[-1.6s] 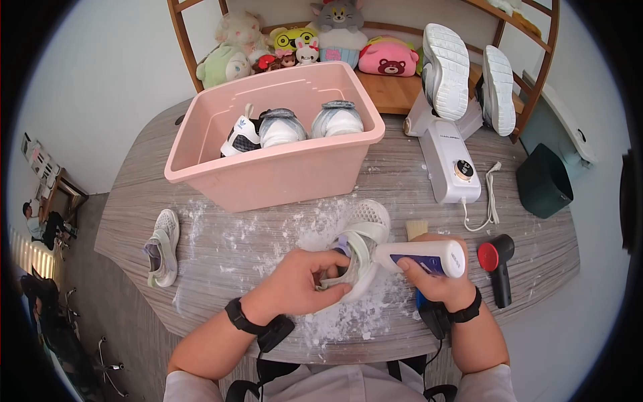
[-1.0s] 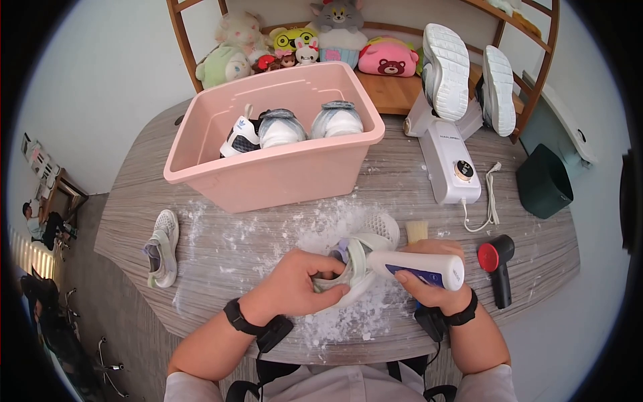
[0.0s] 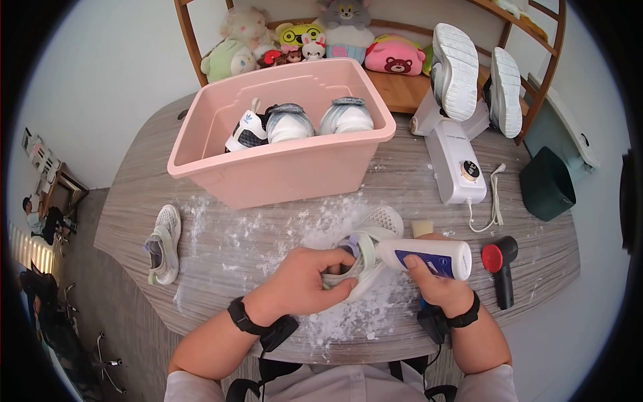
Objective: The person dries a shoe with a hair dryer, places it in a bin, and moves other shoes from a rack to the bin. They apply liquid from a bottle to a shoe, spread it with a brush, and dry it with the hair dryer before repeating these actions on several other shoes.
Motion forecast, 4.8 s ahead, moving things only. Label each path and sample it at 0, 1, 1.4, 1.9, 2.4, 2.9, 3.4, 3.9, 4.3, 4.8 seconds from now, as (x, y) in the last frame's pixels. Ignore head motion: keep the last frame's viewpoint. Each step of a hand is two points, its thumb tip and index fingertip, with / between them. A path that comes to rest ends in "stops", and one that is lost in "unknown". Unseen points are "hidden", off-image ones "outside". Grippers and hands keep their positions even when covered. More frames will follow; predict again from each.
small white mesh shoe with green strap: (364, 253) (361, 256) (362, 254) (362, 250) (364, 250) (365, 251) (361, 254) (357, 257) (358, 260) (360, 270)
white bottle with blue label: (424, 258) (438, 242) (438, 241) (439, 239) (435, 249) (438, 242) (437, 251) (442, 252) (437, 252) (437, 253)
left hand: (350, 283)/(349, 271) (340, 278)/(343, 269) (340, 279)/(345, 269) (337, 275)/(344, 268) (330, 268)/(343, 263) (341, 276)/(354, 249) (347, 275)/(343, 251) (347, 275)/(338, 259) (349, 279)/(341, 264) (352, 279)/(348, 266)
right hand: (399, 262)/(403, 251) (419, 246)/(424, 236) (416, 251)/(423, 241) (417, 246)/(424, 237) (415, 259)/(419, 246) (417, 247)/(423, 235) (414, 260)/(422, 249) (421, 262)/(427, 252) (419, 262)/(424, 248) (413, 268)/(420, 254)

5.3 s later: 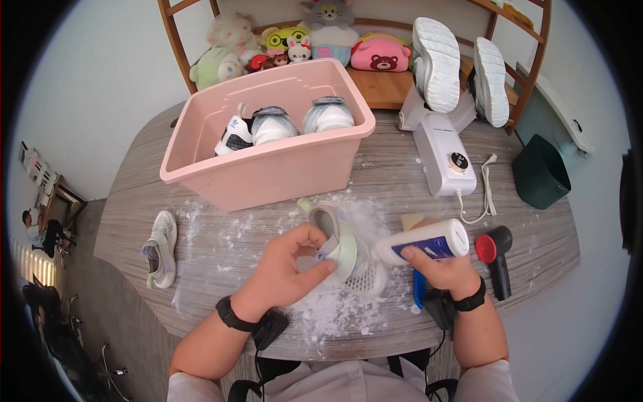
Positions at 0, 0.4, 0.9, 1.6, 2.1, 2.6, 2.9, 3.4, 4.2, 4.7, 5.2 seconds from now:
small white mesh shoe with green strap: (347, 251) (351, 265) (352, 271) (354, 284) (355, 282) (347, 275) (344, 274) (338, 276) (334, 282) (337, 285) (347, 295)
white bottle with blue label: (422, 244) (419, 250) (422, 252) (427, 245) (440, 227) (448, 269) (433, 272) stops
black and red hair dryer: (495, 255) (495, 255) (495, 255) (495, 255) (495, 255) (495, 255) (495, 255) (494, 249) (360, 297) (377, 282) (394, 259)
left hand: (333, 265)/(324, 257) (339, 280)/(334, 264) (335, 290)/(330, 270) (341, 311)/(328, 294) (344, 304)/(336, 286) (338, 292)/(329, 272) (339, 289)/(330, 268) (330, 284)/(319, 270) (334, 294)/(324, 281) (333, 300)/(326, 286) (332, 313)/(326, 300)
right hand: (399, 259)/(406, 246) (399, 266)/(402, 252) (398, 264)/(402, 248) (406, 260)/(404, 240) (416, 235)/(425, 202) (457, 270)/(445, 250) (491, 266)/(492, 246) (492, 265)/(504, 259) (395, 310)/(375, 303) (421, 283)/(383, 289) (428, 267)/(404, 270)

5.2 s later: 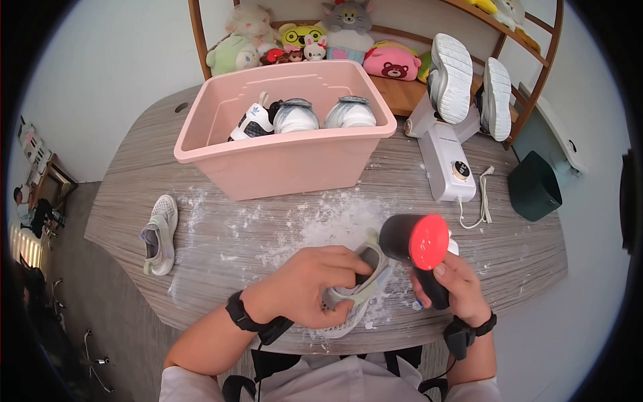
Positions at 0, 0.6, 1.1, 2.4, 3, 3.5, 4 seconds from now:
small white mesh shoe with green strap: (362, 285) (357, 266) (355, 265) (344, 270) (339, 268) (337, 273) (349, 276)
black and red hair dryer: (418, 247) (407, 283) (405, 278) (388, 263) (383, 249) (373, 257) (393, 278)
left hand: (346, 303)/(342, 290) (348, 276)/(343, 265) (347, 274)/(353, 242) (341, 236)/(334, 235) (334, 239)/(328, 238) (339, 249)/(336, 248) (344, 254)/(349, 238)
right hand: (439, 260)/(415, 264) (427, 297)/(393, 298) (423, 289)/(390, 292) (412, 267)/(386, 278) (413, 254)/(392, 269) (401, 263)/(385, 276) (418, 291)/(398, 296)

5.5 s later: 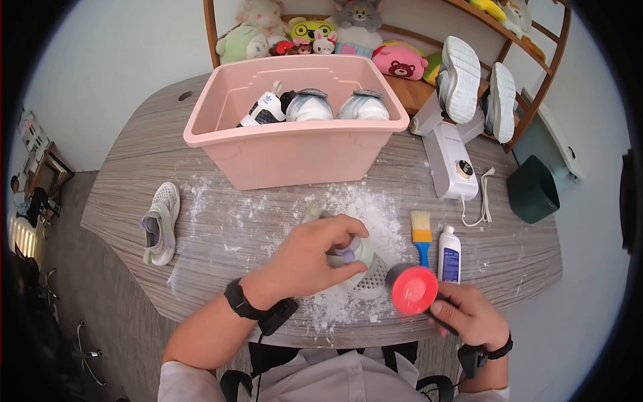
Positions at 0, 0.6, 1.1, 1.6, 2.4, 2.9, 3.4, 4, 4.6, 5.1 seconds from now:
small white mesh shoe with green strap: (356, 259) (357, 261) (353, 235) (350, 227) (357, 228) (360, 222) (356, 223) (249, 238) (205, 219) (205, 217)
black and red hair dryer: (414, 291) (421, 270) (415, 259) (383, 269) (385, 292) (404, 279) (362, 303) (442, 288) (496, 254) (494, 255)
left hand: (361, 271)/(360, 237) (332, 269)/(361, 240) (339, 269)/(362, 233) (333, 273)/(342, 244) (345, 267)/(340, 250) (351, 259)/(378, 238) (342, 265)/(371, 245) (218, 275)/(241, 257) (179, 253)/(191, 241) (168, 247)/(153, 243)
right hand: (430, 306)/(426, 307) (433, 285)/(420, 286) (424, 275)/(412, 277) (397, 284)/(383, 284) (400, 309)/(383, 306) (418, 298)/(402, 296) (381, 327)/(382, 298) (441, 320)/(441, 292) (498, 272)/(504, 264) (504, 270)/(510, 260)

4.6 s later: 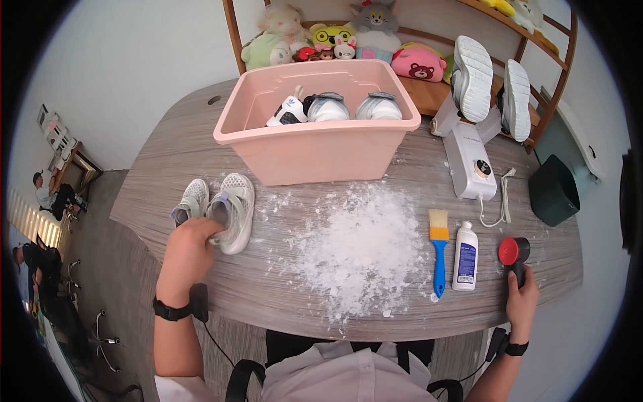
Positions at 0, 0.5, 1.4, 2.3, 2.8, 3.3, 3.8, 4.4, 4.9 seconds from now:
small white mesh shoe with green strap: (191, 204) (192, 211) (359, 245) (368, 218) (374, 220) (372, 216) (380, 213) (374, 218) (364, 219)
brush with blue handle: (439, 248) (439, 248) (438, 254) (438, 224) (435, 227) (440, 229) (444, 219) (432, 230) (437, 226)
left hand: (205, 241)/(217, 230) (195, 236)/(182, 232) (331, 284)/(322, 269) (330, 250)/(321, 240) (348, 258)/(330, 247) (346, 259)/(352, 244) (351, 255)/(354, 237) (358, 256)/(347, 243) (342, 246)/(333, 235)
right hand: (514, 274)/(522, 266) (520, 272)/(528, 262) (445, 262)/(437, 253) (442, 205)/(435, 215) (439, 198)/(433, 218) (444, 201)/(443, 219) (443, 196)/(440, 213) (429, 204)/(428, 222) (441, 196)/(433, 215)

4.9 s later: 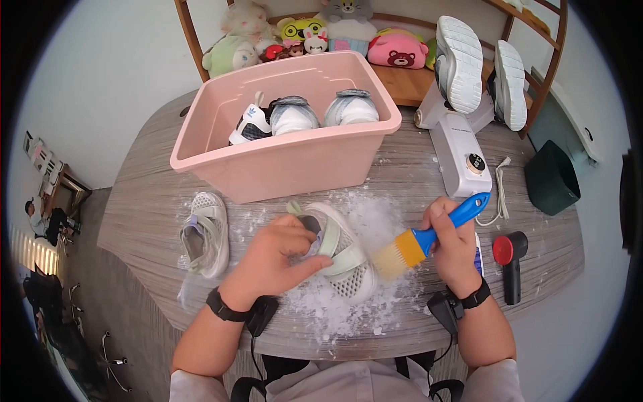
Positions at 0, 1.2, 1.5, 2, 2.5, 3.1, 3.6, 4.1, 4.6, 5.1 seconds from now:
small white mesh shoe with green strap: (336, 251) (342, 277) (339, 285) (342, 276) (331, 272) (336, 262) (339, 264) (345, 270) (346, 273) (351, 274)
brush with blue handle: (427, 238) (419, 236) (413, 237) (417, 238) (413, 239) (404, 248) (405, 239) (420, 228) (416, 232) (442, 251)
left hand: (322, 269)/(310, 258) (332, 287)/(323, 275) (335, 296)/(319, 285) (330, 306)/(310, 301) (322, 307)/(336, 301) (328, 312)/(346, 307) (339, 323)/(350, 311) (324, 320)/(327, 311) (319, 321)/(319, 312) (319, 320)/(319, 312)
right hand: (430, 207)/(421, 228) (413, 212)/(413, 227) (404, 221)/(403, 235) (425, 206)/(416, 225) (409, 208)/(408, 234) (395, 223)/(395, 246) (397, 223)/(399, 239) (416, 207)/(411, 227) (418, 208)/(413, 220) (446, 264)/(437, 247)

